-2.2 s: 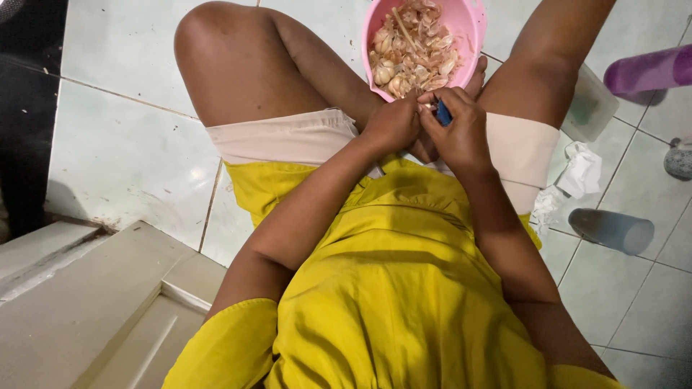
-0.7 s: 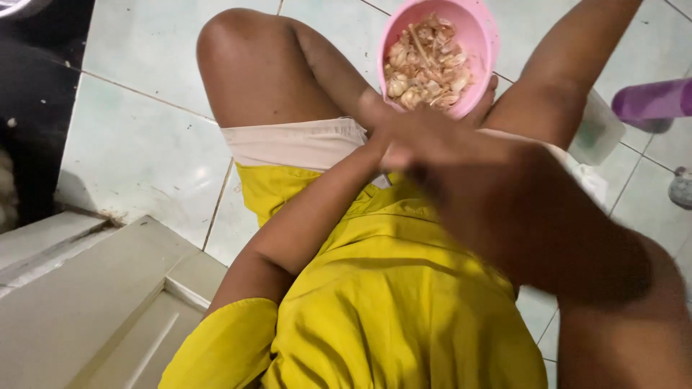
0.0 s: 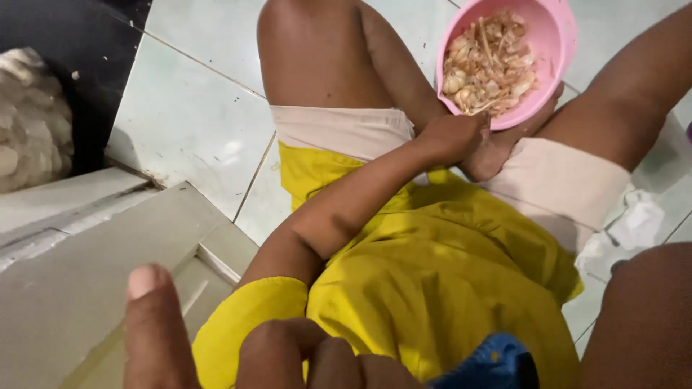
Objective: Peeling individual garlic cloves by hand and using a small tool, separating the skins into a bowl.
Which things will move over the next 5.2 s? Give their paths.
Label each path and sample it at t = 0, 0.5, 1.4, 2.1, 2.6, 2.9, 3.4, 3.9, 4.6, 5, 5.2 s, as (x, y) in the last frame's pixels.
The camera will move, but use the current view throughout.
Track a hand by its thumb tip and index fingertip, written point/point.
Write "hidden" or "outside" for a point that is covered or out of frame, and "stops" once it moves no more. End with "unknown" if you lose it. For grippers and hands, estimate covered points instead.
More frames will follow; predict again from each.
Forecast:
blue utility knife: hidden (496, 261) (496, 93) (558, 137) (540, 133) (529, 133) (529, 133) (512, 135) (547, 140) (510, 110) (513, 113)
garlic clove: hidden hidden hidden (531, 96) (490, 99) (487, 98) (491, 99) (488, 102) (477, 96) (479, 102) (479, 108)
left hand: (479, 134)/(486, 116) (476, 128)/(477, 120) (464, 145)/(459, 143) (470, 127)/(468, 119) (473, 116)/(469, 95) (469, 113)/(466, 91) (475, 119)/(473, 92) (477, 118)/(472, 105) (468, 114)/(468, 82) (463, 115)/(463, 92) (461, 118)/(463, 101)

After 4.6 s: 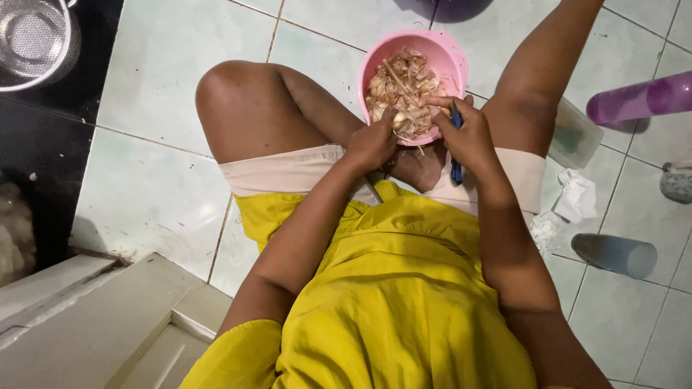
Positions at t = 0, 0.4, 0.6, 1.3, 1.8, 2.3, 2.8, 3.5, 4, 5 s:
blue utility knife: (456, 136) (422, 121) (424, 123) (430, 147) (432, 119) (440, 128) (436, 136) (438, 168) (412, 142) (419, 143)
left hand: (395, 134)/(389, 111) (392, 137)/(388, 120) (391, 139)/(390, 126) (394, 146)/(389, 135) (392, 125)/(384, 115) (406, 129)/(396, 111) (403, 130)/(402, 120) (400, 130)/(403, 113) (397, 129)/(400, 114) (411, 132)/(415, 130)
right hand: (434, 118)/(426, 101) (402, 134)/(412, 117) (402, 135)/(416, 128) (407, 133)/(411, 135) (419, 125)/(414, 102) (416, 120)/(408, 110) (411, 126)/(407, 104) (436, 147)/(422, 139) (406, 144)/(401, 117) (411, 140)/(405, 121)

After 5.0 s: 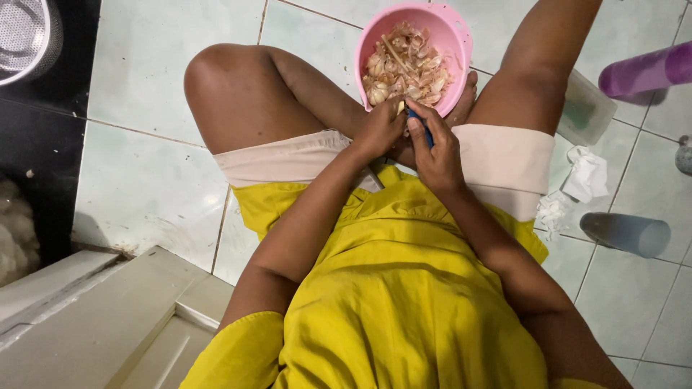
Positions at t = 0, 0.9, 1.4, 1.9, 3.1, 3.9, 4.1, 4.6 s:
blue utility knife: (419, 126) (428, 123) (438, 120) (440, 132) (443, 115) (427, 127) (433, 126) (440, 129)
garlic clove: (401, 107) (410, 113) (416, 115) (416, 119) stops
left hand: (412, 114)/(416, 112) (420, 123)/(426, 115) (419, 125)/(421, 113) (414, 128)/(424, 91) (416, 126)/(417, 117) (415, 123)/(422, 97) (421, 128)/(428, 120) (423, 138)/(423, 145)
right hand: (411, 123)/(405, 103) (417, 129)/(414, 109) (413, 122)/(416, 117) (426, 114)/(423, 120) (421, 113)/(421, 118) (422, 116)/(417, 113) (414, 122)/(418, 118) (408, 136)/(422, 113)

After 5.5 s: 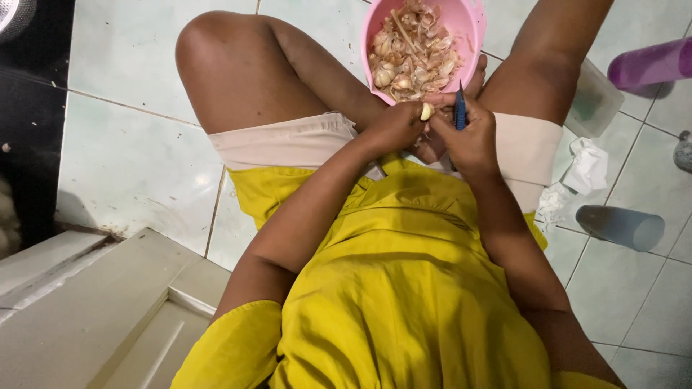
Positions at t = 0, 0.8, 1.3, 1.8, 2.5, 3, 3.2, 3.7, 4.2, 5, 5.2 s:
blue utility knife: (460, 109) (444, 120) (443, 127) (470, 107) (443, 112) (548, 23) (499, 25) (404, 74) (414, 91) (399, 85) (395, 84)
garlic clove: (426, 111) (418, 111) (418, 115) (423, 118) (411, 113) hidden hidden hidden hidden hidden hidden
left hand: (425, 127)/(427, 129) (427, 121)/(431, 112) (422, 124)/(426, 114) (422, 127)/(432, 120) (404, 123)/(409, 99) (402, 121)/(406, 101) (408, 124)/(410, 126) (407, 133)/(409, 126) (404, 137)/(405, 132) (406, 145)/(404, 137) (407, 145)/(403, 139)
right hand: (432, 117)/(429, 100) (424, 116)/(429, 105) (423, 124)/(429, 120) (438, 107)/(441, 98) (418, 118)/(420, 104) outside (470, 8)/(465, 2) (399, 93)/(402, 83) (407, 107)/(417, 103) (400, 104)/(398, 92) (395, 101)/(393, 86)

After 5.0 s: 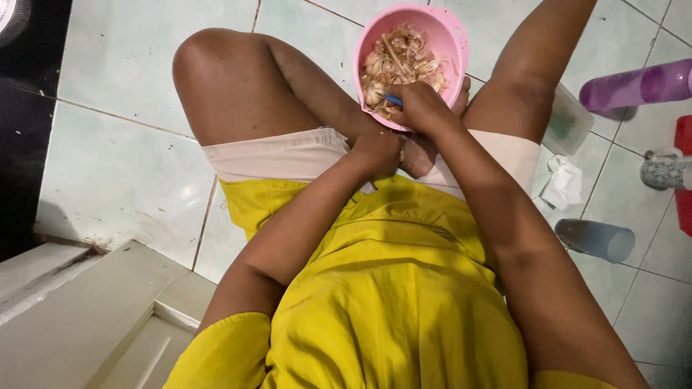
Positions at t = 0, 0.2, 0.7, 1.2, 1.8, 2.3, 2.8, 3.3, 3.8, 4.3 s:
blue utility knife: (394, 99) (390, 98) (383, 97) (393, 98) (457, 103) (457, 105) (487, 80) (462, 96) (459, 99) (458, 109)
garlic clove: hidden hidden hidden hidden (433, 85) (431, 80) (464, 69) (436, 82) (425, 102) (423, 114)
left hand: (400, 157)/(398, 150) (401, 157)/(397, 151) (405, 157)/(399, 152) (401, 154)/(399, 150) (396, 147)/(391, 148) (394, 141)/(393, 133) (399, 138)/(398, 133) (415, 129)/(419, 129) (423, 124)/(419, 127) (419, 131)/(418, 134)
right hand: (395, 117)/(392, 106) (390, 114)/(388, 100) (389, 111)/(382, 94) (393, 107)/(386, 91) (433, 90)/(433, 76) (438, 83)/(436, 77) (461, 82)/(462, 61) (437, 96)/(434, 78) (431, 97)/(428, 78) (433, 109)/(431, 92)

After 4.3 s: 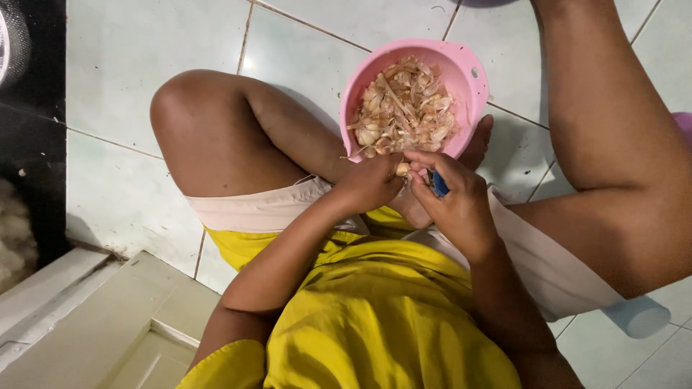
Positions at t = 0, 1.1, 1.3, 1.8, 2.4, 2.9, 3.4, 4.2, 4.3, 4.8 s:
blue utility knife: (438, 183) (446, 220) (434, 247) (422, 206) (423, 202) (428, 201) (434, 212) (430, 206) (442, 221) (447, 197)
garlic clove: (403, 169) (402, 170) (404, 169) (404, 172) (404, 175) (406, 178) (410, 186) stops
left hand: (401, 181)/(403, 177) (403, 179)/(415, 179) (404, 180)/(414, 180) (407, 184)/(408, 189) (405, 184)/(405, 191) (410, 190)/(408, 196) (406, 195)/(410, 202) (408, 199)/(409, 207) (408, 201)/(410, 209) (406, 195)/(417, 187)
right hand: (409, 177)/(406, 158) (443, 178)/(434, 153) (431, 222)/(420, 202) (404, 203)/(405, 174) (400, 198)/(406, 179) (406, 195)/(408, 181) (417, 209)/(417, 184) (428, 202)/(422, 187) (437, 197)/(425, 185) (413, 188)/(417, 186)

